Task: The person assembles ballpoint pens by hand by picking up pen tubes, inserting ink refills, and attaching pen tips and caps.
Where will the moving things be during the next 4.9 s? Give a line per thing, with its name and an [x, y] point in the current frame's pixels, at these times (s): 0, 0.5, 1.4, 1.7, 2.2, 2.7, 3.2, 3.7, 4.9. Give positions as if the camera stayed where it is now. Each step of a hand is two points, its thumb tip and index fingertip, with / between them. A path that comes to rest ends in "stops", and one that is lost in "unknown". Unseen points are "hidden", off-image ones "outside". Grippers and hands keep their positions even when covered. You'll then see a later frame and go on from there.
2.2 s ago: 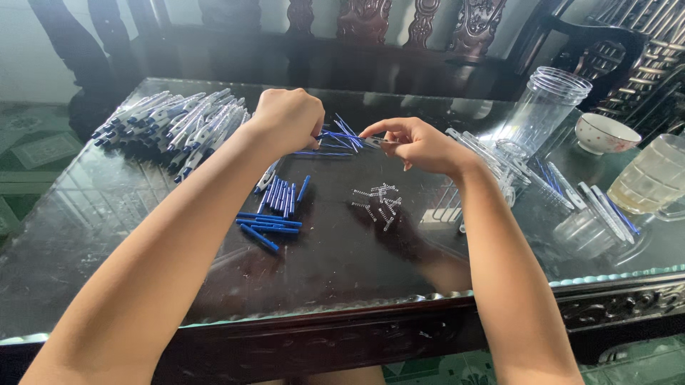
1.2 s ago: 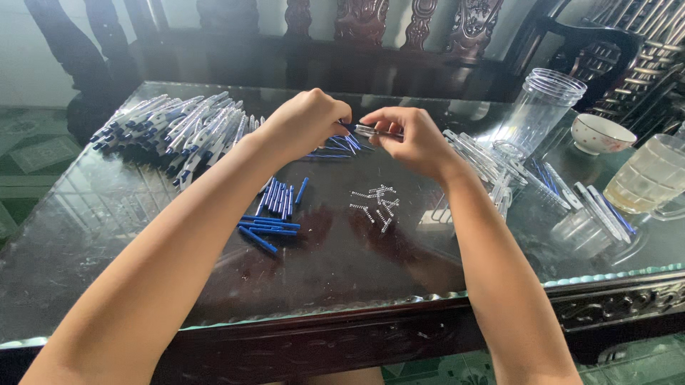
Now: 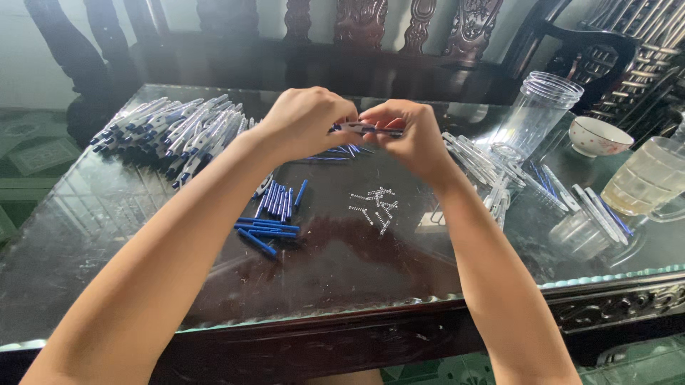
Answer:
white pen barrel: hidden hidden [460, 142] [416, 140] [390, 151] [389, 152] [387, 151] [400, 152] [399, 148]
small metal spring: [356, 209] [356, 209] [360, 207] [361, 164] [365, 147] [364, 146] [364, 148] [373, 134] hidden
left hand: [361, 140]/[349, 126] [214, 124]/[218, 128] [351, 208]/[352, 202] [351, 165]/[351, 165] [349, 148]/[350, 148] [350, 150]/[351, 149] [355, 151]/[356, 150] [366, 134]/[366, 129] [323, 148]/[340, 148]
right hand: [370, 138]/[360, 118] [451, 160]/[461, 149] [459, 146]/[465, 149] [415, 150]/[406, 142] [391, 160]/[381, 156] [390, 160]/[379, 158] [391, 159]/[378, 155] [388, 152]/[373, 145] [395, 150]/[381, 147]

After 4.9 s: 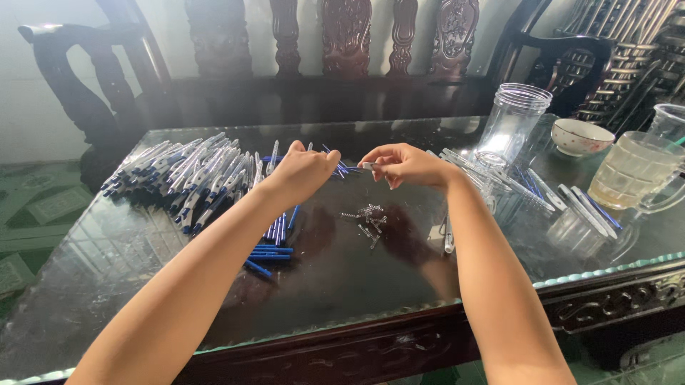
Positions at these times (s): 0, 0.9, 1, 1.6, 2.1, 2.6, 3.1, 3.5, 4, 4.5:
blue pen tube: [294, 216] [294, 216] [294, 216] [294, 216] [299, 212] [317, 173] stops
left hand: [309, 174]/[325, 173] [335, 177]/[334, 173] [337, 172]/[339, 168] [332, 178]/[309, 164] [293, 218]/[290, 210] [303, 180]/[309, 171] [308, 178]/[312, 166] stops

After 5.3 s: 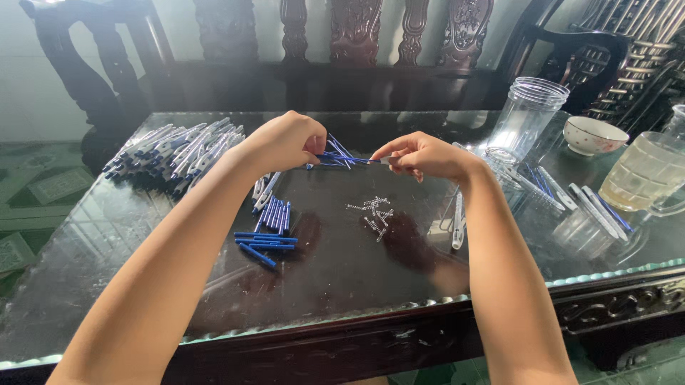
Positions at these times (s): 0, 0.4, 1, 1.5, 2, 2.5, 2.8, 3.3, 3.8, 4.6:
white pen barrel: [391, 160] [391, 161] [387, 154] [383, 149] [376, 145] [368, 150] [372, 148] [367, 151] [317, 125] hidden
blue pen tube: [331, 161] [332, 162] [339, 145] [351, 143] [347, 142] hidden hidden hidden hidden hidden
left hand: [314, 162]/[322, 150] [316, 162]/[322, 152] [330, 146]/[328, 144] [335, 144]/[333, 152] [343, 142]/[336, 146] [344, 150]/[334, 163] [349, 143]/[343, 167] [343, 154]/[338, 147] [296, 125]/[275, 124] [315, 171]/[318, 166]
right hand: [391, 162]/[372, 157] [391, 163]/[372, 158] [387, 158]/[369, 152] [377, 162]/[370, 146] [369, 155]/[361, 132] [360, 165]/[353, 145] [365, 162]/[361, 144] [360, 168]/[353, 148] [387, 156]/[383, 132] [479, 236]/[449, 219]

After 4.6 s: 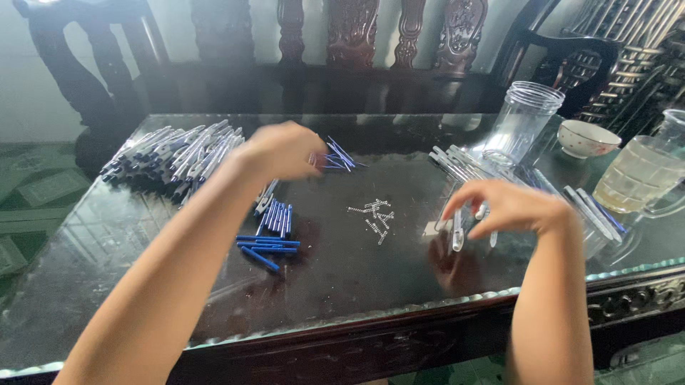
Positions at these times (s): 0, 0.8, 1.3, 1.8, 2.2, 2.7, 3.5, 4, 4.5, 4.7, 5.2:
white pen barrel: [458, 226] [380, 150] [380, 158] [377, 159] [381, 159] [388, 151] [385, 168] [380, 164] [376, 164] [382, 168] [390, 169]
thin blue ink refill: hidden hidden hidden hidden hidden [330, 167] [359, 165] [365, 161] [357, 165] [353, 167] [361, 167]
small metal spring: [356, 210] [349, 152] [360, 158] [362, 157] hidden hidden hidden hidden hidden hidden hidden
left hand: [314, 173]/[316, 168] [332, 150]/[332, 154] [348, 156]/[342, 159] [345, 159]/[344, 159] [365, 159]/[359, 151] [318, 169]/[311, 169] [355, 172]/[350, 170] [361, 166]/[362, 159] [378, 127]/[352, 126] [312, 144]/[300, 148] [299, 215]/[292, 194]
right hand: [475, 237]/[446, 221] [376, 147]/[368, 158] [370, 159]/[361, 157] [368, 161]/[358, 161] [372, 163]/[359, 159] [384, 149]/[369, 145] [386, 171]/[367, 169] [382, 170]/[362, 169] [371, 167]/[352, 165] [385, 170]/[368, 172] [394, 170]/[378, 168]

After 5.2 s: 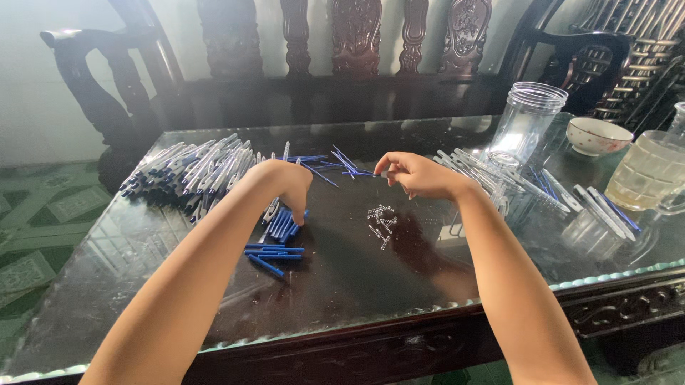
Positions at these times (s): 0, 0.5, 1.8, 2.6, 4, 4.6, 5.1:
white pen barrel: [389, 175] [387, 169] [385, 174] [384, 173] [366, 164] [359, 174] [349, 173]
blue pen tube: [299, 221] [326, 183] [331, 173] [334, 171] [336, 164] hidden hidden
left hand: [302, 223]/[297, 203] [321, 196]/[314, 193] [312, 176]/[329, 163] [314, 175]/[331, 165] [338, 167]/[326, 179] [337, 180]/[335, 193] [350, 186]/[345, 183]
right hand: [394, 177]/[378, 175] [399, 174]/[374, 170] [388, 177]/[370, 175] [389, 177]/[370, 176] [359, 177]/[351, 163] [355, 186]/[347, 174] [354, 188]/[342, 167]

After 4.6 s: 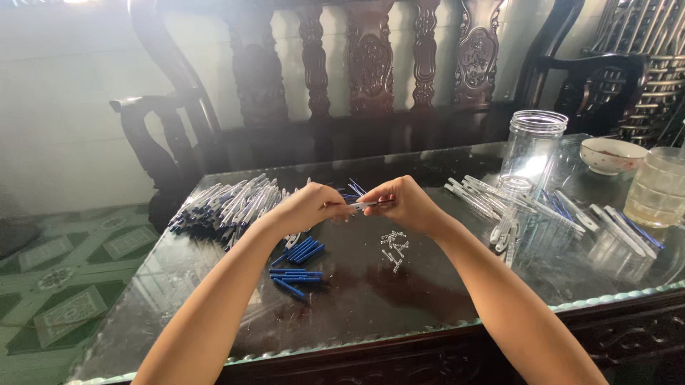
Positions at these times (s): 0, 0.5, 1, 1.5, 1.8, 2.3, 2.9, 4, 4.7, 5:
white pen barrel: hidden hidden hidden [458, 187] [448, 186] [391, 207] [387, 209] [393, 178] [390, 208] [391, 207]
thin blue ink refill: hidden hidden [334, 205] [334, 205] [334, 205] hidden hidden hidden [370, 208] [373, 206]
small metal spring: hidden hidden hidden hidden [382, 244] [368, 207] [368, 208] hidden hidden hidden
small metal spring: [397, 265] [397, 265] [397, 265] [397, 265] [406, 269] [420, 277] stops
left hand: [348, 210]/[347, 222] [358, 215]/[355, 213] [271, 205]/[270, 208] [381, 254]/[382, 247] [382, 250]/[377, 245] [358, 210]/[354, 208] [360, 207]/[354, 207] [340, 216]/[340, 220] [353, 210]/[358, 209] [354, 207]/[359, 207]
right hand: [364, 215]/[357, 205] [364, 217]/[352, 199] [451, 205]/[458, 195] [463, 206]/[469, 207] [464, 196]/[464, 202] [394, 213]/[385, 210] [392, 217]/[382, 209] [387, 178]/[384, 189] [383, 218]/[376, 210] [382, 218]/[375, 209]

